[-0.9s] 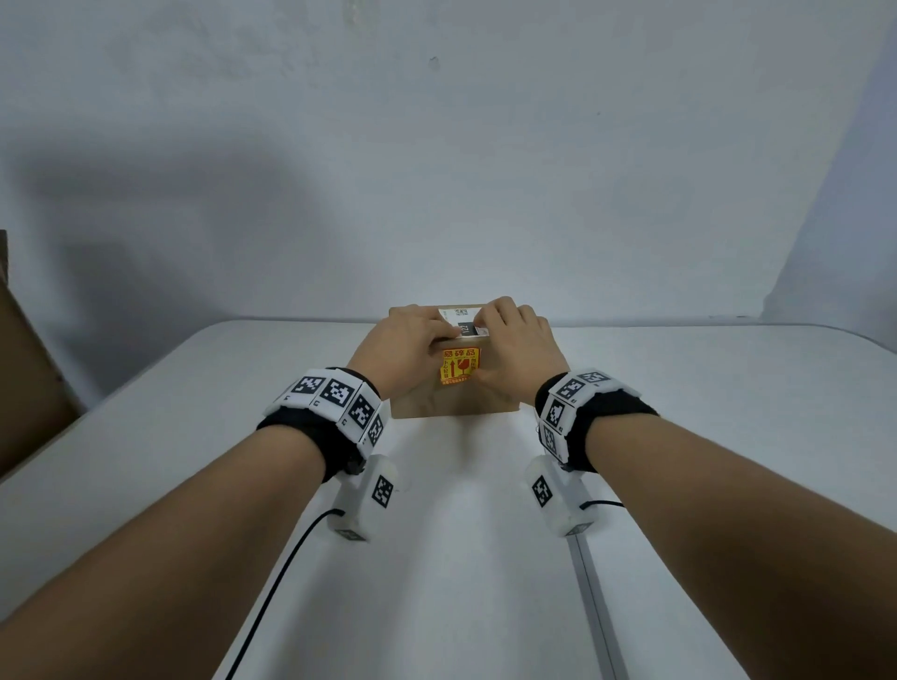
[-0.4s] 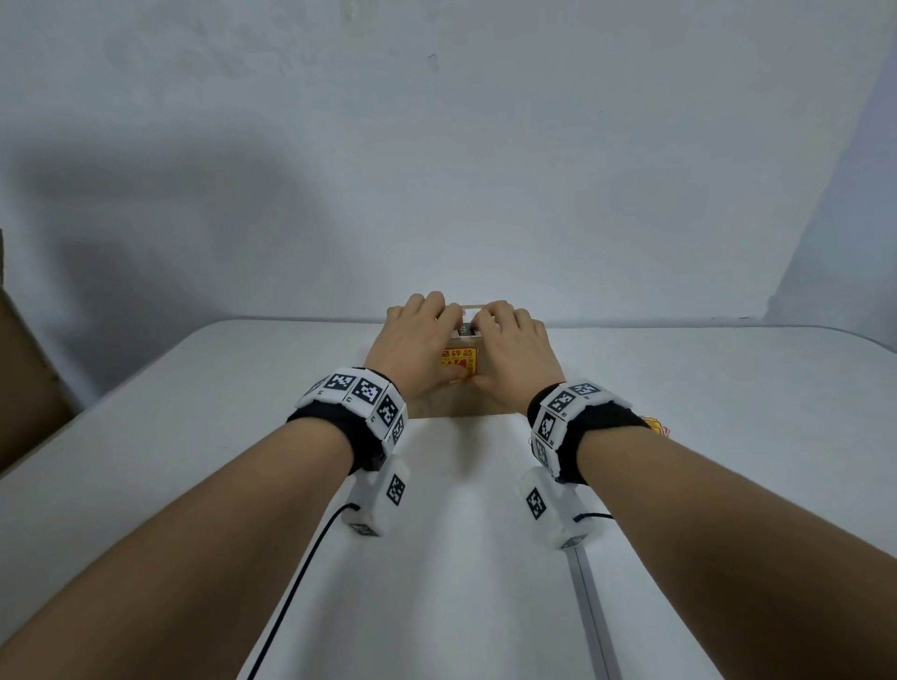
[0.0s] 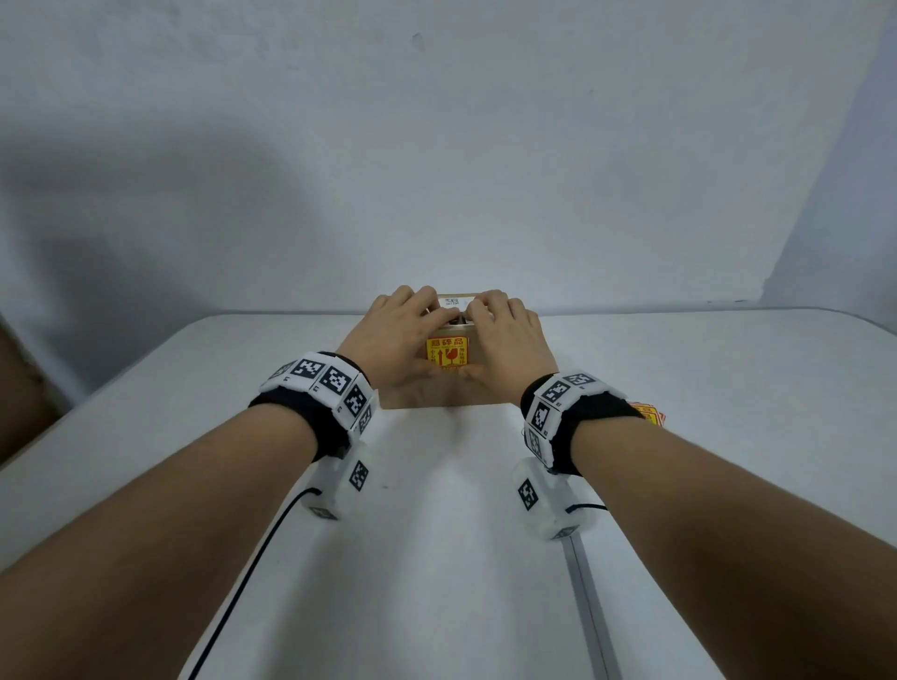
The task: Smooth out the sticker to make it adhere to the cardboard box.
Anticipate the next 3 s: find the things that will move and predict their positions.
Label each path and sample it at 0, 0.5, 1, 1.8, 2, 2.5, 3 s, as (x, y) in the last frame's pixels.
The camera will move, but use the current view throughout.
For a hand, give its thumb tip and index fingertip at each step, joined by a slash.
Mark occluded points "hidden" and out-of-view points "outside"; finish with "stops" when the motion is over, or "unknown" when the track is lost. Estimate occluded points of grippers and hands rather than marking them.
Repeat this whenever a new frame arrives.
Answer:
small brown cardboard box with yellow sticker: (447, 355) (447, 355) (447, 355) (452, 344) (464, 331) (469, 358) (465, 340)
left hand: (441, 374)/(452, 317) (429, 331)/(446, 313) (441, 326)/(450, 313) (442, 319)/(447, 304) (423, 291)/(413, 269) (466, 363)/(436, 300) (456, 347)/(429, 294)
right hand: (462, 369)/(470, 315) (464, 362)/(471, 321) (476, 318)/(470, 323) (510, 315)/(516, 292) (525, 304)/(533, 286) (512, 324)/(518, 309) (496, 302)/(508, 287)

